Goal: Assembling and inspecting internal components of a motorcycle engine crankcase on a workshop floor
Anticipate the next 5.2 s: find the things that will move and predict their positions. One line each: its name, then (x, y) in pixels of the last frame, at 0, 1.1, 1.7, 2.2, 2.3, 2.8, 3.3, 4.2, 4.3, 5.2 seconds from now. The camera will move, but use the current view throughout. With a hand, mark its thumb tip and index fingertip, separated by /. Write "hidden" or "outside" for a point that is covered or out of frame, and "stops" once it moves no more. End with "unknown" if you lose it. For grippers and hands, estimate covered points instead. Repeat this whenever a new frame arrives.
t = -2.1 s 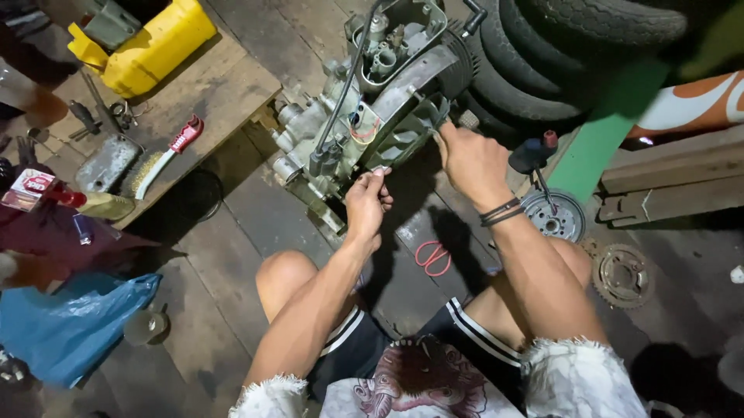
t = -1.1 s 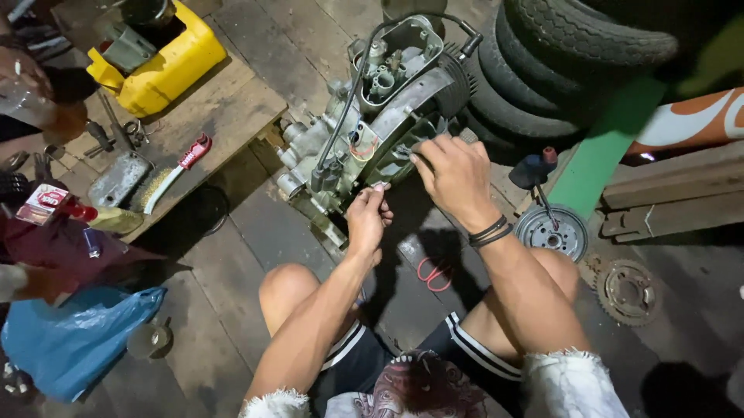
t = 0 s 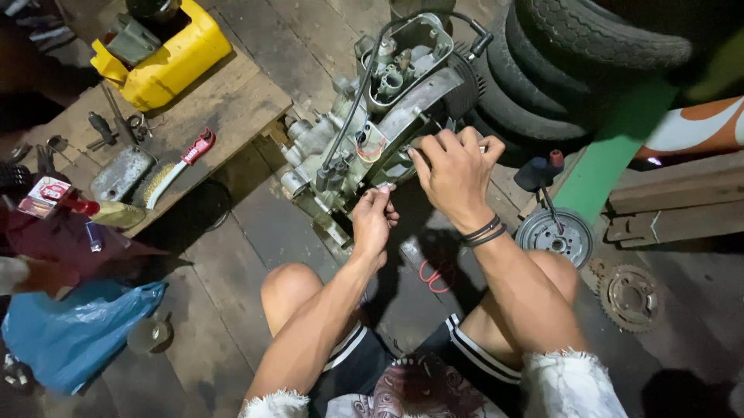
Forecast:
small metal wrench: hidden hidden hidden (443, 138) (436, 139) (431, 141) (443, 157) (439, 148) (440, 148) (434, 160)
finned metal flywheel fan: (402, 153) (403, 155) (408, 150) (408, 150) (408, 150) (408, 150) (408, 150) (419, 151) stops
left hand: (384, 188)/(390, 196) (386, 189)/(394, 196) (387, 187)/(394, 199) (404, 188)/(391, 184) (406, 189)/(395, 186) (402, 191)/(391, 188) (394, 189)/(390, 193) (386, 187)/(393, 196) stops
right hand: (415, 150)/(424, 152) (424, 143)/(432, 140) (485, 137)/(487, 129) (459, 158)/(465, 150) (443, 155)/(455, 157) (443, 159)/(447, 156) (448, 170)/(457, 158) (447, 161)/(449, 155) (448, 160)/(450, 156) (437, 166)/(439, 164)

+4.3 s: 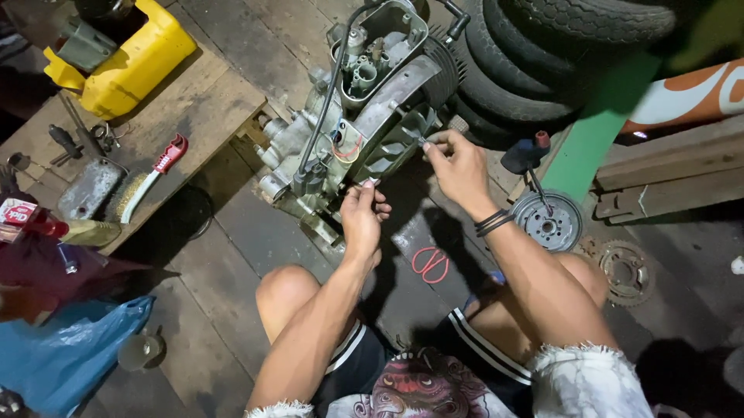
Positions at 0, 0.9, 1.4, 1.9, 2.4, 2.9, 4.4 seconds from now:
small metal wrench: (418, 138) (413, 152) (414, 152) (411, 146) (413, 144) (416, 148) (403, 167)
right hand: (428, 150)/(430, 146) (417, 158)/(419, 156) (418, 159)/(419, 158) (416, 152)/(417, 153) (416, 148)/(415, 149) (419, 151)/(419, 151) (401, 168)/(404, 171)

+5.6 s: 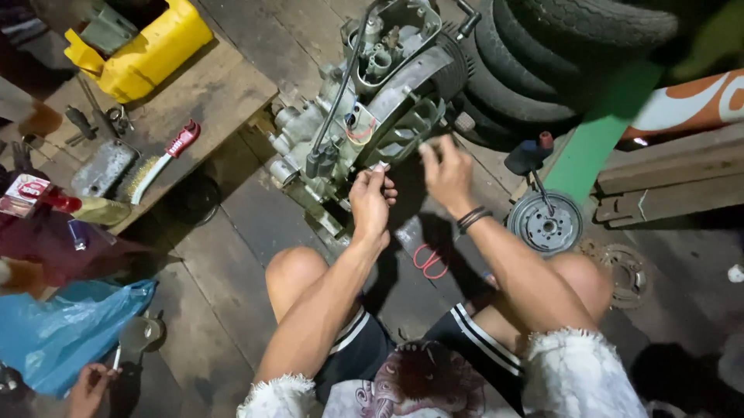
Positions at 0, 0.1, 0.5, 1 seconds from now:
small metal wrench: (425, 146) (408, 160) (441, 131) (408, 162)
right hand: (425, 147)/(428, 149) (407, 164)/(411, 164) (438, 136)/(440, 139) (404, 163)/(411, 165)

